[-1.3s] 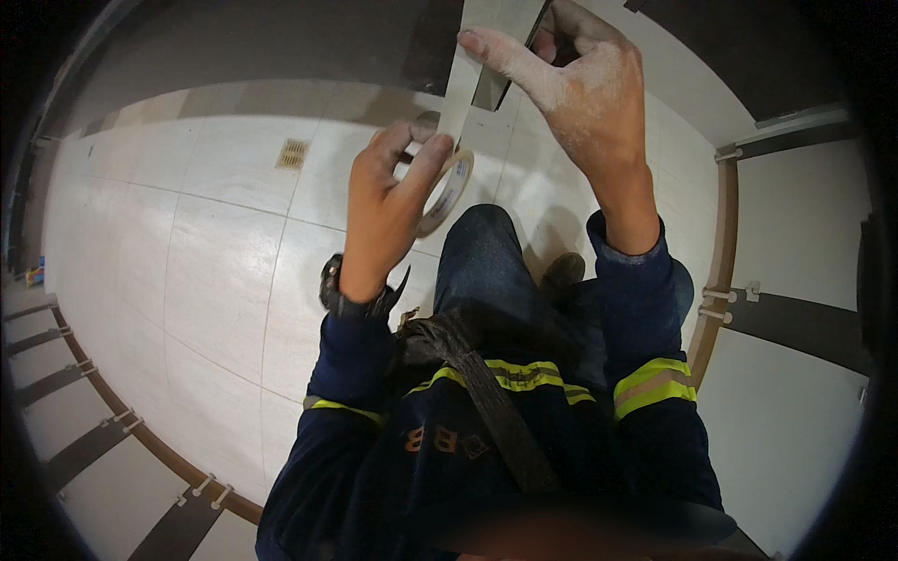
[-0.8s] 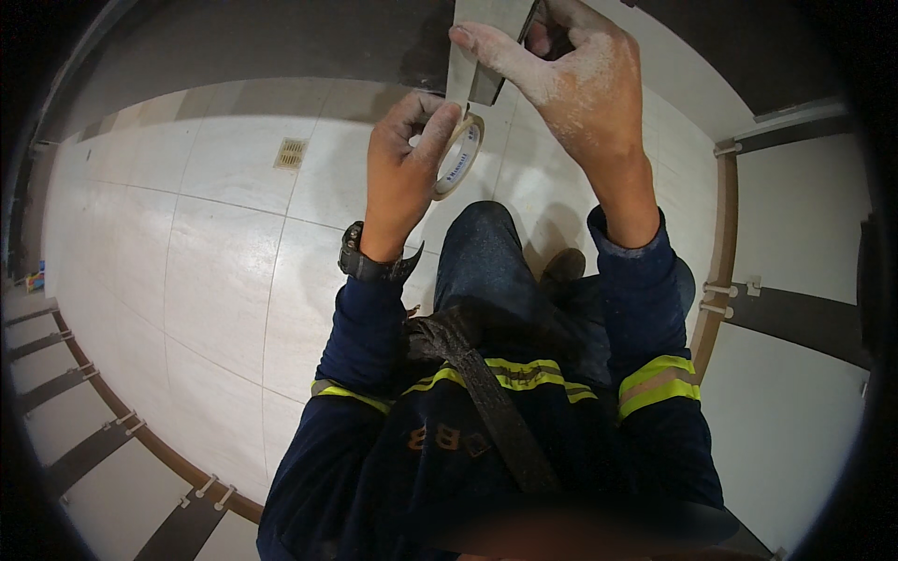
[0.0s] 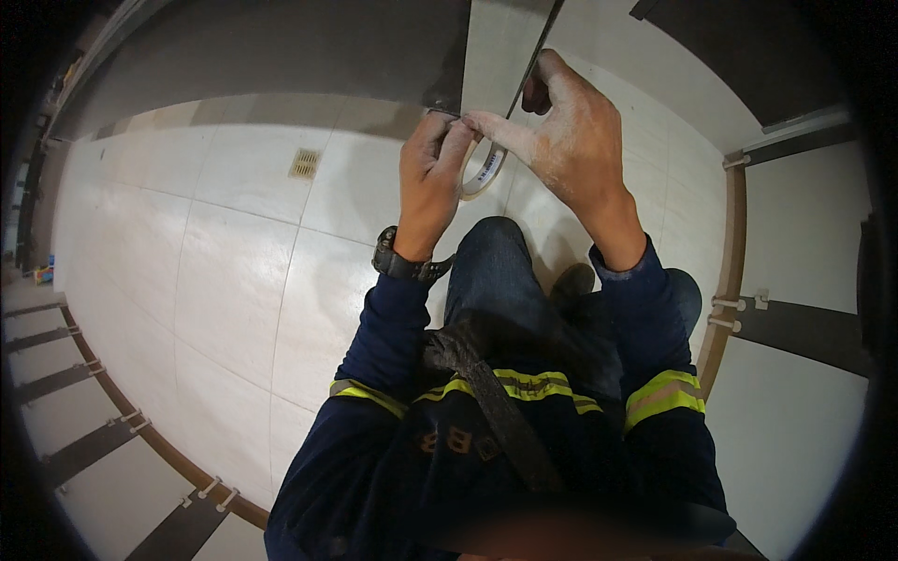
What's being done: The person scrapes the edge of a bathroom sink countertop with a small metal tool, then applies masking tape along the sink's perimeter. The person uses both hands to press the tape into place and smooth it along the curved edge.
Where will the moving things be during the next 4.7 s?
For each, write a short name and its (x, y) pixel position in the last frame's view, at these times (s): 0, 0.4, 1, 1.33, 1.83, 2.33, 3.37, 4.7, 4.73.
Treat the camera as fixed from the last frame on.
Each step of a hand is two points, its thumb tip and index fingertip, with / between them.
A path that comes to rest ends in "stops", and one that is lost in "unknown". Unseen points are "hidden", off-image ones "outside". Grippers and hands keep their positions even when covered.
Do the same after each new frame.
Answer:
roll of masking tape: (480, 164) (509, 200) (527, 240) (670, 192) (734, 267) hidden outside (225, 461) (226, 462)
small metal scraper: hidden hidden outside outside outside outside outside (272, 114) (270, 114)
left hand: (466, 125)/(474, 128) (501, 153)/(514, 153) (522, 198)/(535, 208) (679, 175)/(671, 185) (741, 247)/(731, 255) unknown
right hand: (472, 126)/(529, 99) (467, 126)/(528, 100) (541, 152)/(560, 127) (640, 121)/(641, 127) (611, 181)/(617, 183) (599, 322)/(601, 303) outside (266, 119)/(294, 122) (264, 121)/(292, 124)

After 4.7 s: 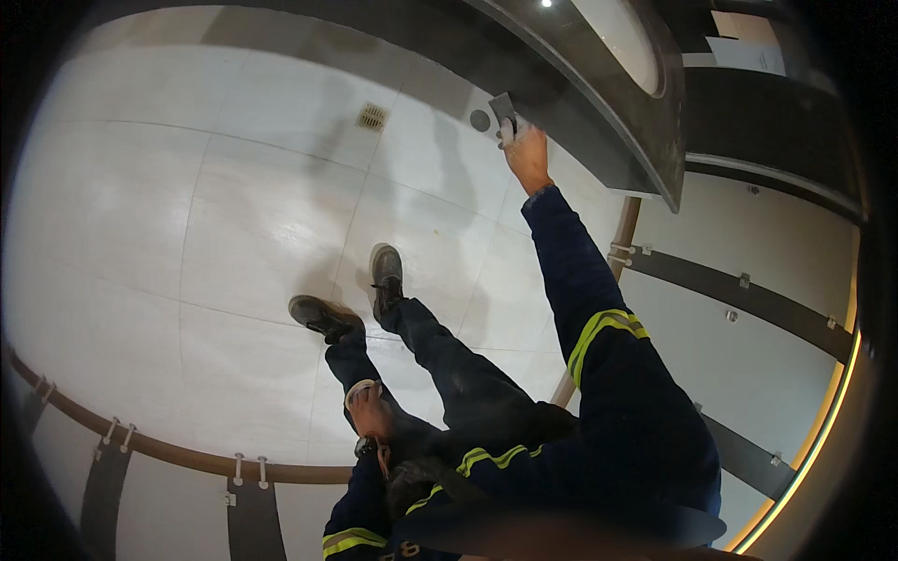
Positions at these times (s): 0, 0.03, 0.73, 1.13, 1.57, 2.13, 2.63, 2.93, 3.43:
small metal scraper: (504, 114) (506, 115) (513, 111) (485, 82) (469, 78) (455, 65) (443, 60) (431, 52) (396, 32)
left hand: (379, 397)/(375, 378) (378, 398)/(375, 379) (387, 391)/(378, 373) (394, 392)/(384, 374) (397, 392)/(386, 374) (393, 387)/(380, 370) stops
right hand: (508, 119)/(511, 124) (509, 121)/(512, 126) (505, 113)/(505, 120) (485, 91)/(489, 94) (467, 88)/(471, 93) (458, 76)/(462, 83) (450, 71)/(453, 76) (429, 66)/(437, 68) (391, 38)/(400, 42)

